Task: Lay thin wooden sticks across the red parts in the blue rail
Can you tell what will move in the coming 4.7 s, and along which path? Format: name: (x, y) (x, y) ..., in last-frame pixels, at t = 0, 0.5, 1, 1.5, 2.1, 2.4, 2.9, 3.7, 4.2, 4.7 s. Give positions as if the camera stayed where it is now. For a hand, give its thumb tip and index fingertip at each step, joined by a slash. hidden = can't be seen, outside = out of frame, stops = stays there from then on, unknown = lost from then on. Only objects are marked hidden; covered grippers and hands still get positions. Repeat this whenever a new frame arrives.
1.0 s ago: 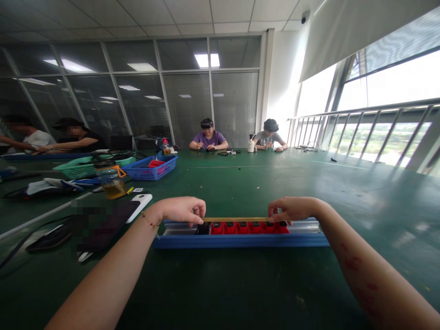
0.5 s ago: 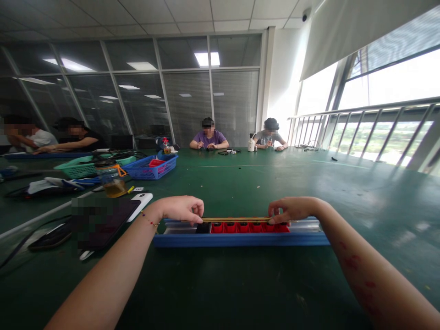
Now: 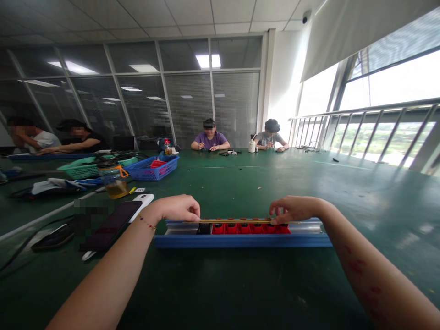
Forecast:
thin wooden stick: (235, 219) (235, 218) (235, 209) (226, 199) (232, 210) stops
thin wooden stick: (237, 221) (237, 221) (237, 221) (237, 221) (237, 221) (232, 220) (233, 219) (235, 209) stops
left hand: (198, 220)/(198, 223) (198, 221)/(197, 223) (199, 203)/(197, 204) (186, 192)/(186, 192) (200, 211)/(199, 212) stops
right hand: (276, 223)/(271, 217) (278, 226)/(275, 222) (278, 226)/(274, 222) (283, 207)/(277, 197) (265, 220)/(258, 222) (266, 220)/(263, 224) (267, 217)/(266, 221) (274, 205)/(269, 211) (272, 214)/(256, 214) (263, 221)/(258, 219)

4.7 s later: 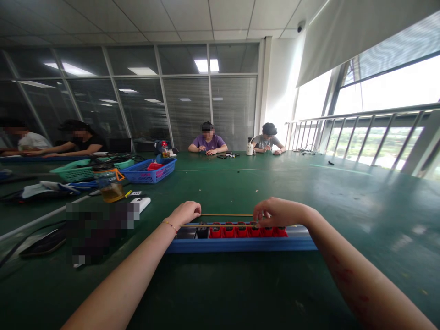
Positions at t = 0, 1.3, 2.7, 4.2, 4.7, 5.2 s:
thin wooden stick: (230, 214) (230, 214) (237, 214) (233, 210) (236, 203) (239, 215)
thin wooden stick: (232, 215) (232, 215) (238, 215) (233, 210) (236, 204) (239, 216)
thin wooden stick: (233, 225) (233, 217) (238, 216) (233, 211) (236, 205) (239, 218)
left hand: (200, 215)/(200, 216) (205, 213)/(200, 216) (202, 217)/(202, 217) (196, 216)/(200, 216) (194, 203)/(198, 201) (200, 222)/(201, 218)
right hand: (260, 225)/(256, 223) (271, 216)/(265, 217) (278, 211)/(279, 211) (264, 208)/(263, 210) (274, 212)/(270, 213) (281, 222)/(282, 219)

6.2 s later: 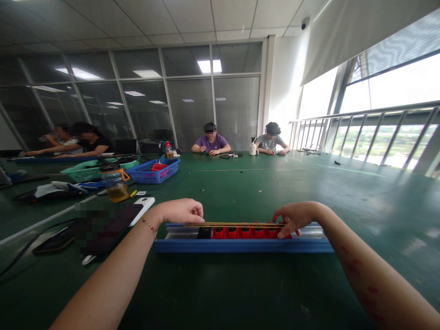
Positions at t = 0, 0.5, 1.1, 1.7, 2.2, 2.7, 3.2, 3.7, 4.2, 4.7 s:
thin wooden stick: (241, 223) (240, 222) (237, 211) (231, 206) (237, 212) stops
thin wooden stick: (241, 224) (236, 224) (236, 224) (236, 224) (236, 223) (248, 206) (239, 214) stops
thin wooden stick: (241, 225) (238, 226) (238, 226) (238, 226) (238, 226) (238, 226) (238, 226) (238, 226) (238, 226) (240, 208)
left hand: (203, 222)/(202, 222) (199, 223)/(197, 226) (197, 202)/(194, 203) (198, 201)/(196, 203) (200, 213)/(204, 214) (200, 214)/(204, 215) (206, 212)/(205, 215) (204, 215)/(204, 216) stops
right hand: (283, 237)/(273, 223) (282, 232)/(276, 221) (283, 230)/(277, 220) (280, 219)/(274, 222) (276, 222)/(273, 226) (292, 201)/(291, 204) (276, 211)/(270, 216) (266, 213)/(257, 214) (268, 225)/(265, 227) (280, 198)/(280, 200)

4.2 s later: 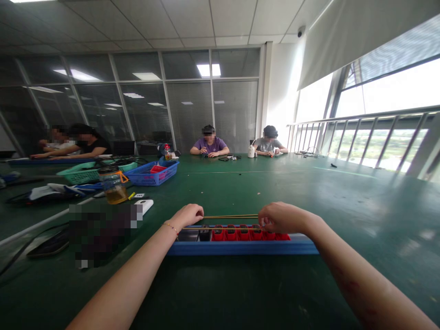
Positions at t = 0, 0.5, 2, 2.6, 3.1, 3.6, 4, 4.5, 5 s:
thin wooden stick: (236, 215) (236, 215) (232, 217) (234, 203) (238, 203) (238, 223) stops
thin wooden stick: (237, 217) (237, 217) (232, 218) (234, 204) (238, 204) (238, 224) stops
thin wooden stick: (236, 228) (239, 211) (232, 219) (234, 205) (238, 206) (238, 225) (239, 226) (239, 226) (236, 228)
left hand: (203, 217)/(202, 218) (202, 217)/(203, 218) (197, 220)/(202, 220) (209, 204)/(208, 208) (205, 204)/(203, 213) (205, 226)/(199, 228) (207, 227)/(199, 229) (203, 224)/(200, 227) (199, 225)/(198, 229)
right hand: (266, 227)/(263, 229) (278, 200)/(278, 203) (262, 221)/(257, 218) (262, 209)/(255, 211) (274, 199)/(277, 209) (276, 224)/(278, 223) (277, 225)/(282, 223) (277, 225)/(279, 224) (287, 223)/(282, 220)

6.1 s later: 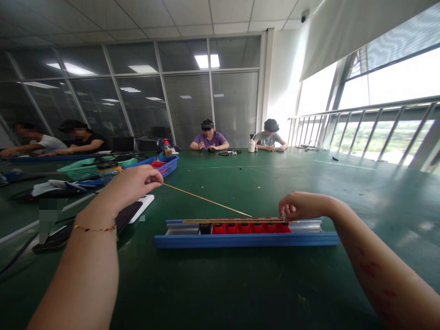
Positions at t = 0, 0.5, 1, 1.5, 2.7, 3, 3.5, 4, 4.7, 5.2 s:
thin wooden stick: (207, 200) (213, 203) (232, 207) stops
thin wooden stick: (237, 219) (237, 219) (237, 218) (245, 209) (227, 210) stops
thin wooden stick: (235, 222) (235, 222) (235, 222) (235, 222) (235, 222) (235, 222) (240, 217) (189, 204) (225, 214) (231, 214)
left hand: (161, 184)/(161, 182) (174, 195)/(175, 195) (195, 207)/(198, 209) (197, 209)/(200, 211) (199, 205)/(198, 207) (200, 223)/(198, 221) (191, 212)/(191, 215) (140, 200)/(140, 198) (180, 215)/(183, 215) (197, 213)/(199, 215)
right hand: (289, 219)/(283, 219) (288, 219)/(283, 221) (286, 216)/(283, 218) (294, 196)/(293, 198) (276, 202)/(272, 204) (267, 206)/(264, 211) (265, 210)/(260, 211) (265, 210)/(260, 211) (263, 209)/(260, 211) (265, 215)/(261, 210)

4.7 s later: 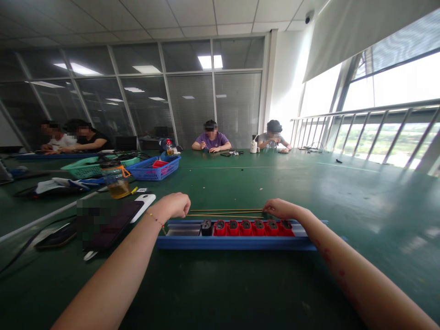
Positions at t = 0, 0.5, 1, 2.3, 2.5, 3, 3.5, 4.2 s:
thin wooden stick: (234, 210) (234, 209) (235, 210) (242, 220) (242, 220) (242, 220) (240, 219) (220, 205)
thin wooden stick: (229, 213) (233, 212) (235, 211) (246, 220) (251, 220) stops
thin wooden stick: (227, 215) (233, 215) (235, 212) (240, 221) stops
left hand: (181, 216)/(184, 216) (199, 214)/(201, 216) (200, 212)/(207, 210) (204, 219)/(205, 218) (206, 219)/(204, 219) (206, 220)/(203, 222) (200, 219)/(199, 220) (177, 193)/(173, 192)
right hand: (266, 211)/(262, 213) (268, 218)/(263, 212) (269, 212)/(261, 210) (291, 220)/(278, 213) (279, 206)/(270, 201) (280, 208)/(273, 204) (282, 212)/(277, 210) (285, 219)/(279, 216)

